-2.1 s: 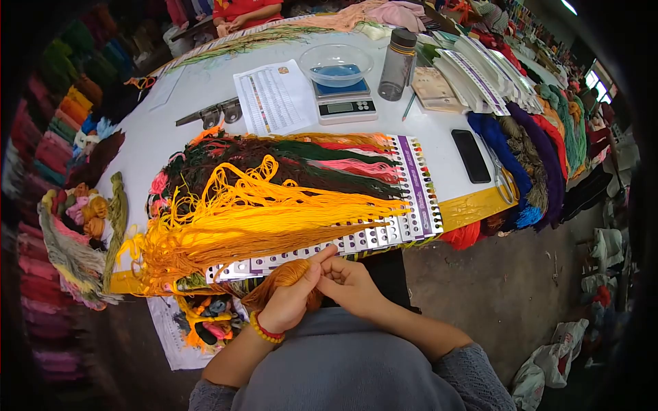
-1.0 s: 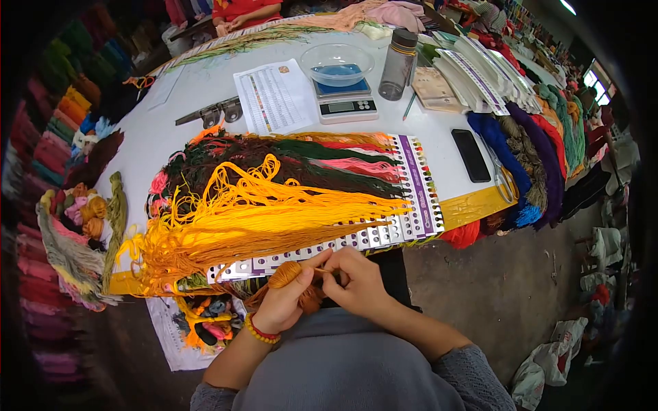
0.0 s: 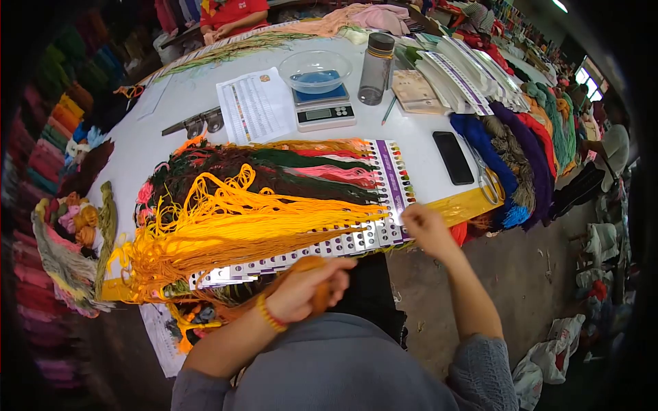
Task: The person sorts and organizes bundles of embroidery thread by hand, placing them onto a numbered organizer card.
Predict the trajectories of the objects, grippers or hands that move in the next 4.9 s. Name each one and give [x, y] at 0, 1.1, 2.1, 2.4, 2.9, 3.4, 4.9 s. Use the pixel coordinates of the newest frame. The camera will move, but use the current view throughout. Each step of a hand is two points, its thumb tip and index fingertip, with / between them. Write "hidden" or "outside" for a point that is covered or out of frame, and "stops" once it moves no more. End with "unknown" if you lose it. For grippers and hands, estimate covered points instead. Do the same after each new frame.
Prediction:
golden-brown thread bundle: [311, 269] [346, 222] [296, 254] [171, 283] [295, 282] [284, 280] [261, 282]
golden-brown thread strand: [378, 245] [382, 216] [346, 233] [266, 245] hidden hidden hidden
left hand: [332, 261]/[349, 266] [382, 225]/[382, 228] [299, 230]/[304, 248] [115, 238]/[123, 238] [300, 260]/[326, 253] [295, 263]/[319, 257] [269, 283]/[293, 275]
right hand: [410, 216]/[409, 216] [392, 224]/[396, 220] [391, 223]/[387, 219] [390, 223]/[386, 218] [317, 277]/[315, 278] [317, 280]/[316, 281] [323, 275]/[320, 275]

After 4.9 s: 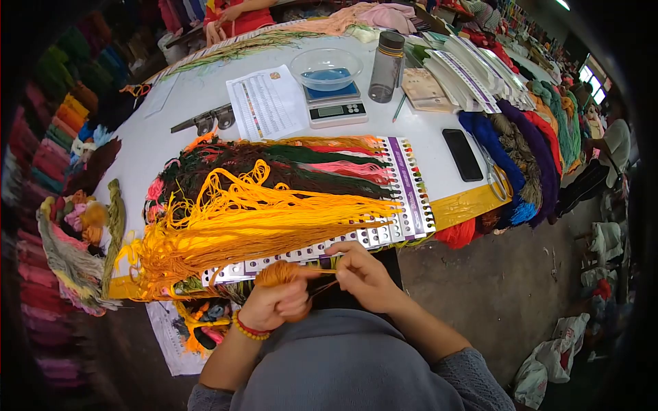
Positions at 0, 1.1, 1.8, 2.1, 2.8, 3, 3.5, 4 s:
golden-brown thread bundle: [280, 276] [378, 237] [378, 212] [377, 213] [378, 233] [386, 236] [343, 255] [165, 306]
golden-brown thread strand: [325, 271] [407, 213] [409, 209] [408, 210] [406, 218] [412, 213] [380, 222] [261, 255]
left hand: [289, 277]/[312, 269] [403, 211]/[406, 222] [408, 210]/[411, 214] [411, 216]/[416, 216] [393, 212]/[402, 216] [405, 209]/[416, 213] [341, 214]/[347, 231] [82, 269]/[88, 259]
right hand: [343, 268]/[340, 269] [417, 216]/[417, 215] [417, 214]/[418, 212] [417, 213]/[420, 212] [416, 220]/[420, 217] [423, 216]/[424, 214] [415, 216]/[412, 211] [414, 218]/[410, 210]

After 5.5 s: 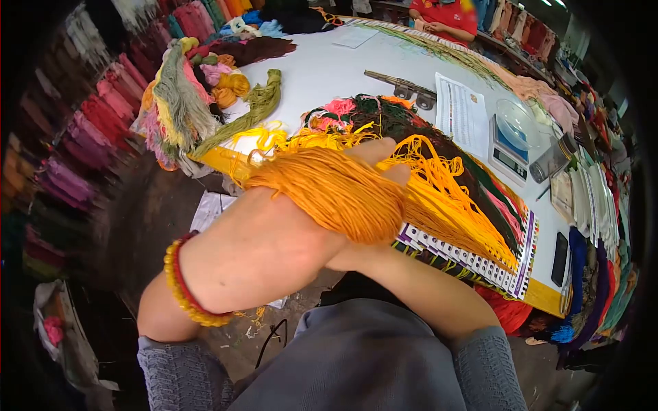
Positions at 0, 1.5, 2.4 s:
golden-brown thread bundle: [334, 192] [261, 244] [217, 206]
left hand: [336, 216]/[389, 176] [224, 227]/[227, 231] [210, 214]/[209, 214]
right hand: [277, 241]/[269, 208] [309, 264]/[312, 244] [360, 213]/[358, 195]

